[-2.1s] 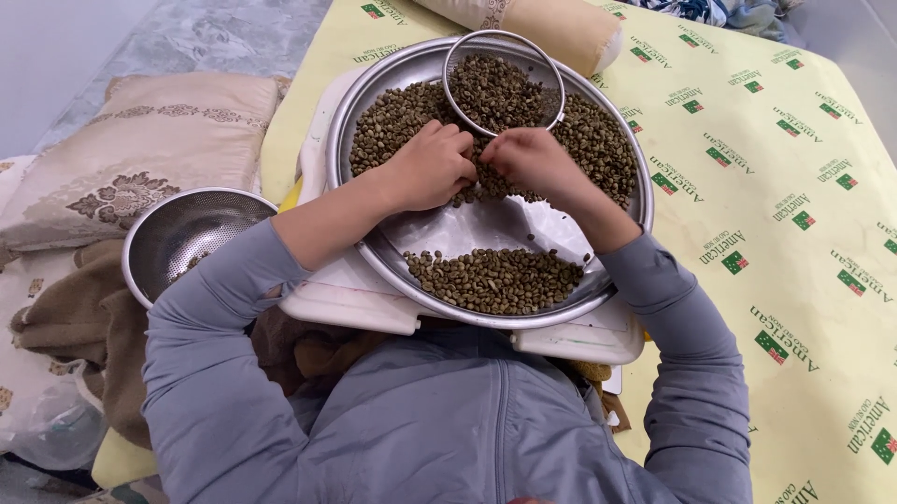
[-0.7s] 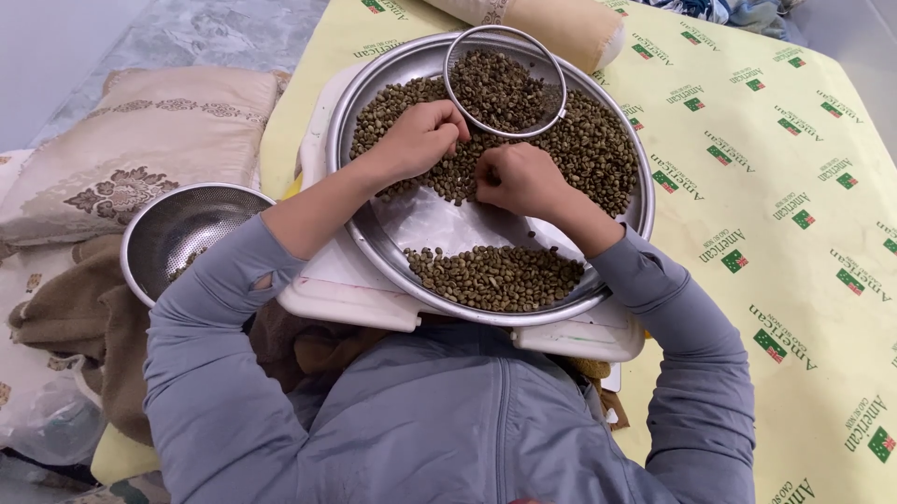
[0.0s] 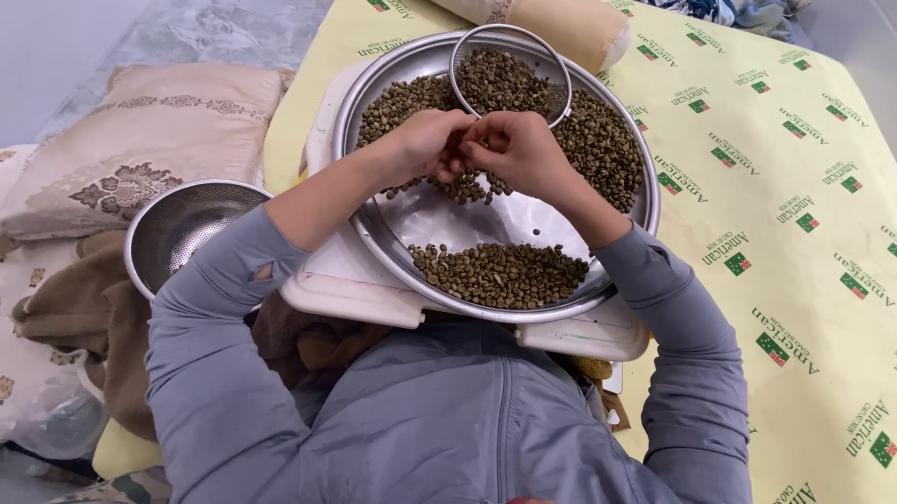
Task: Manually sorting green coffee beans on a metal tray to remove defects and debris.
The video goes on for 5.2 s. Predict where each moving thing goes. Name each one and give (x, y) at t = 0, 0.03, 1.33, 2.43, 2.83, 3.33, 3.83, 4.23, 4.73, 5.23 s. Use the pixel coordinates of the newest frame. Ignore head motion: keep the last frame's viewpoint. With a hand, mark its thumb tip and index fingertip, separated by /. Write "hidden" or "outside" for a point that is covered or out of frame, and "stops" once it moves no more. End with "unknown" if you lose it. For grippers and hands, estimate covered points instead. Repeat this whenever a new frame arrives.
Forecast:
left hand: (467, 125)/(475, 150) (467, 122)/(473, 148) (463, 179)/(462, 185) (473, 148)/(465, 146) (443, 117)/(441, 124) (431, 131)/(436, 150) (440, 146)/(451, 151) (443, 161)/(454, 165) (454, 168)/(455, 170) (451, 167)/(447, 166)
right hand: (466, 155)/(469, 149) (464, 155)/(468, 149) (503, 169)/(504, 167) (486, 152)/(476, 152) (497, 158)/(481, 149) (497, 172)/(480, 167) (471, 175)/(464, 164) (482, 149)/(476, 152) (501, 140)/(490, 140) (488, 168)/(475, 162)

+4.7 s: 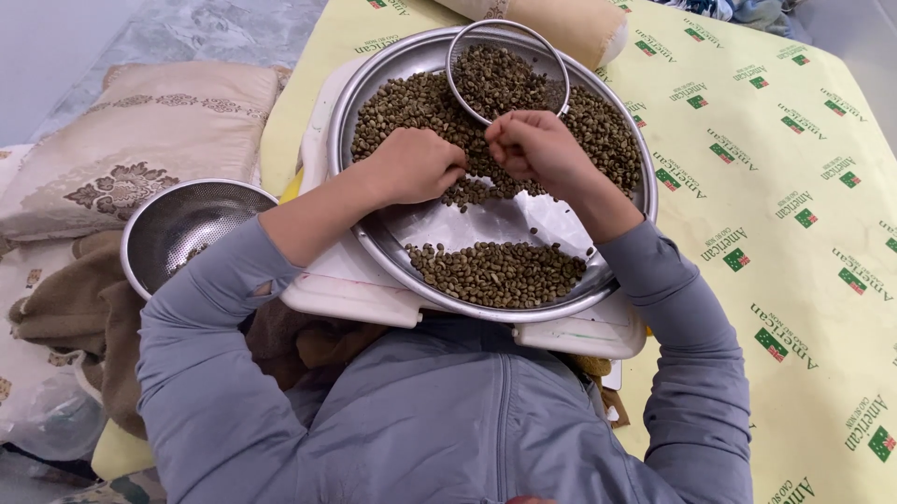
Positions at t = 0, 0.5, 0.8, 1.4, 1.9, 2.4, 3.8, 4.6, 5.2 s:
left hand: (455, 167)/(456, 168) (452, 165)/(448, 165) (449, 163)/(449, 158) (462, 153)/(459, 169) (455, 162)/(462, 164) (453, 156)/(456, 158) (463, 132)/(458, 152) (463, 167)/(459, 166) (468, 144)/(467, 169)
right hand: (502, 138)/(491, 139) (488, 167)/(476, 161) (486, 170)/(483, 164) (481, 188)/(483, 179) (489, 182)/(485, 174) (502, 160)/(481, 167) (498, 169)/(488, 163) (489, 178)/(491, 169) (509, 141)/(495, 146)

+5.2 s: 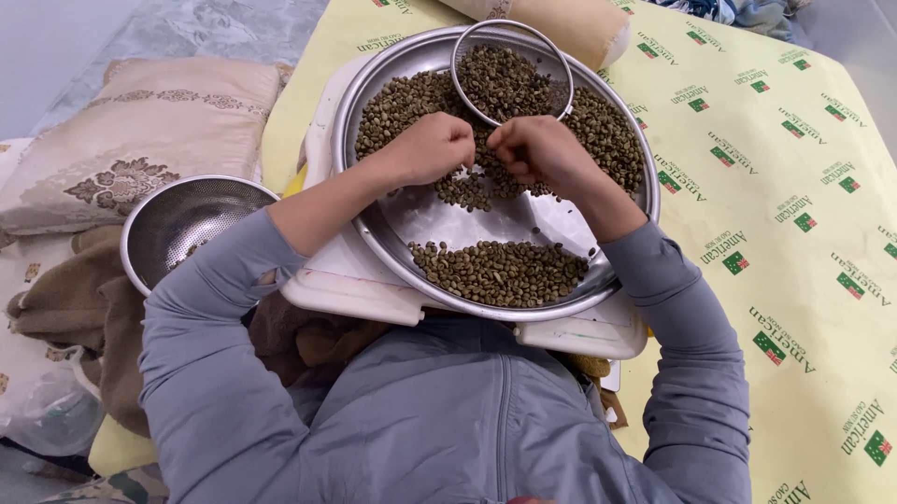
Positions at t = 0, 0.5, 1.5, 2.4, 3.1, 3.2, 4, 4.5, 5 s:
left hand: (467, 143)/(466, 168) (457, 171)/(467, 178) (473, 158)/(468, 161) (457, 151)/(457, 171) (469, 179)/(477, 183) (468, 179)/(476, 184) (454, 130)/(449, 144) (438, 164)/(440, 171) (442, 169)/(432, 179)
right hand: (509, 141)/(494, 145) (493, 179)/(488, 175) (536, 111)/(534, 115) (495, 192)/(492, 186) (501, 183)/(494, 175) (498, 184)/(493, 175) (507, 155)/(495, 161) (479, 179)/(465, 175) (467, 174)/(457, 167)

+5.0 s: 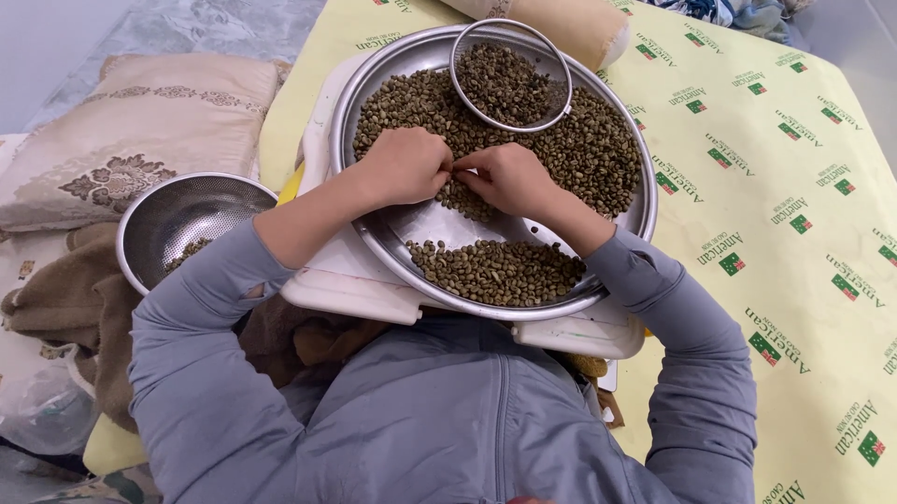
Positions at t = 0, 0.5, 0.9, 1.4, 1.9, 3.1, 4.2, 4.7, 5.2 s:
left hand: (442, 169)/(432, 179) (444, 165)/(434, 178) (452, 154)/(447, 165) (437, 152)/(436, 159) (444, 174)/(445, 179) (437, 124)/(441, 126) (449, 162)/(448, 167) (439, 160)/(446, 164) (452, 137)/(454, 144)
right hand: (467, 175)/(457, 167) (465, 180)/(462, 171) (505, 134)/(497, 131) (468, 175)/(458, 168) (467, 182)/(467, 174) (481, 173)/(472, 167) (496, 137)/(506, 151) (494, 137)/(490, 148) (494, 147)/(487, 153)

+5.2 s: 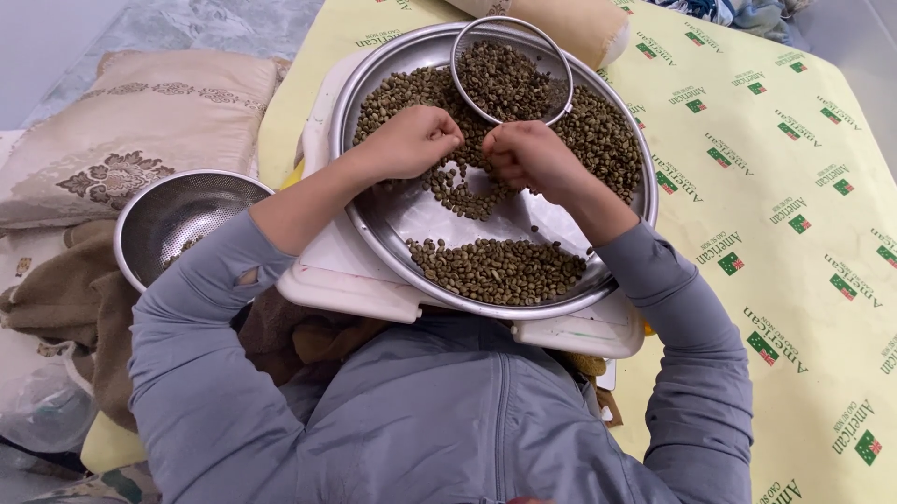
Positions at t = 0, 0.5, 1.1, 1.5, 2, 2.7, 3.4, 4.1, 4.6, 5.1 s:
left hand: (452, 136)/(454, 143) (446, 121)/(455, 131) (440, 128)/(444, 144) (445, 135)/(449, 157) (446, 139)/(450, 161) (451, 152)/(449, 159) (509, 27)/(527, 22) (433, 169)/(436, 174) (439, 187)/(439, 187) (438, 189)/(437, 186)
right hand: (494, 147)/(487, 152) (476, 172)/(467, 163) (482, 171)/(472, 163) (474, 181)/(466, 173) (472, 180)/(470, 171) (527, 53)/(516, 45) (521, 68)/(519, 63) (491, 193)/(481, 189) (479, 197)/(478, 195) (477, 201)/(474, 197)

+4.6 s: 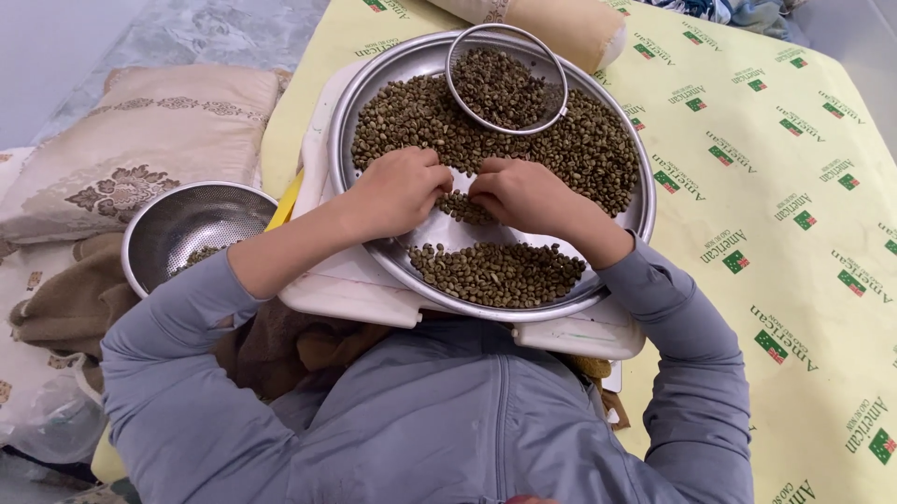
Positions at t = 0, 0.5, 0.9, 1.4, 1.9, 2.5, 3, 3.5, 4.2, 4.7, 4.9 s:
left hand: (439, 189)/(439, 189) (437, 191)/(437, 188) (453, 189)/(451, 180) (482, 145)/(475, 147) (464, 118)/(463, 121) (442, 130)/(460, 138) (474, 148)/(484, 165) (524, 67)/(533, 81) (435, 173)/(434, 172) (421, 175)/(436, 189) (425, 169)/(439, 184)
right hand: (479, 199)/(477, 196) (476, 202)/(473, 198) (474, 187)/(471, 185) (495, 141)/(494, 154) (490, 214)/(482, 212) (480, 211)/(485, 207) (483, 152)/(482, 144) (527, 76)/(528, 69) (473, 198)/(464, 200) (472, 190)/(459, 193) (478, 195)/(461, 198)

